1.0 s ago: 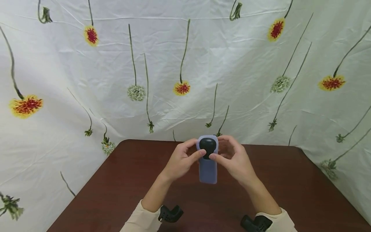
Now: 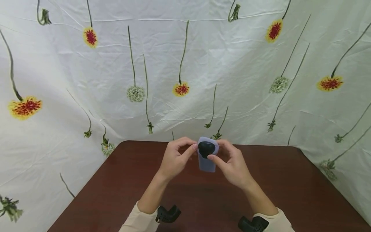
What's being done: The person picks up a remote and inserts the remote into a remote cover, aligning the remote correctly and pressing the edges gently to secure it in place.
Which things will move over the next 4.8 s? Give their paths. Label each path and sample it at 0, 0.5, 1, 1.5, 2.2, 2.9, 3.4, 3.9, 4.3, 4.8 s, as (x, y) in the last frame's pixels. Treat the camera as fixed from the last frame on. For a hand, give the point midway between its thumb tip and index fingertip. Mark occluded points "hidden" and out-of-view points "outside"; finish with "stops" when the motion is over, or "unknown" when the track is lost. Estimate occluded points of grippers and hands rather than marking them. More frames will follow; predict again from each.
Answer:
left hand: (191, 147) (191, 146) (193, 144) (196, 147) (200, 150) (195, 147) (196, 149) (189, 147) stops
right hand: (201, 151) (203, 151) (203, 149) (206, 147) (209, 149) (208, 146) (202, 153) (200, 154) (199, 154) (197, 154)

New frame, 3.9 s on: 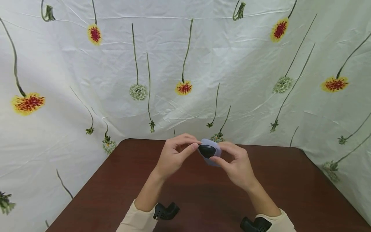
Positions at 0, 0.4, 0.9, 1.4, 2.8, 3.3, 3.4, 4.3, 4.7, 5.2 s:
left hand: (192, 146) (192, 147) (190, 148) (190, 142) (196, 145) (197, 147) (197, 148) (201, 150) (202, 150) (200, 147)
right hand: (203, 153) (202, 153) (199, 153) (200, 149) (209, 146) (208, 148) (208, 149) (212, 148) stops

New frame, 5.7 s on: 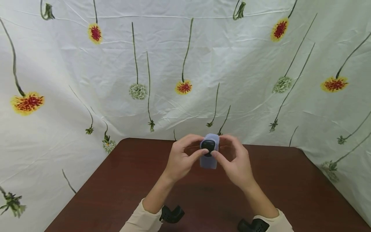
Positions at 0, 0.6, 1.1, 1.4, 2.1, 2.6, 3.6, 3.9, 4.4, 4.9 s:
black remote control: (209, 150) (208, 151) (207, 152) (205, 151) (208, 157) (210, 156) (208, 153) (206, 156) (205, 155) (206, 148)
translucent blue remote cover: (209, 152) (211, 152) (210, 150) (208, 151) (209, 160) (210, 158) (208, 153) (206, 156) (205, 155) (206, 148)
left hand: (200, 146) (192, 143) (192, 148) (192, 145) (196, 146) (198, 147) (191, 151) (195, 153) (194, 152) (195, 148)
right hand: (207, 145) (202, 152) (200, 154) (199, 153) (201, 151) (204, 149) (201, 154) (200, 157) (199, 160) (205, 156)

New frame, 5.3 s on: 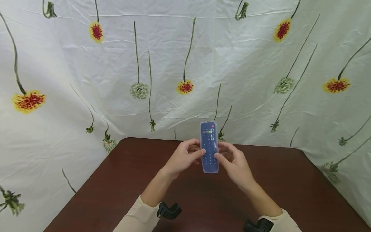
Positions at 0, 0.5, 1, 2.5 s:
black remote control: (209, 148) (210, 156) (210, 166) (208, 188)
translucent blue remote cover: (209, 148) (210, 156) (210, 166) (208, 188)
left hand: (198, 149) (199, 157) (199, 164) (197, 183)
right hand: (208, 148) (206, 155) (206, 163) (204, 185)

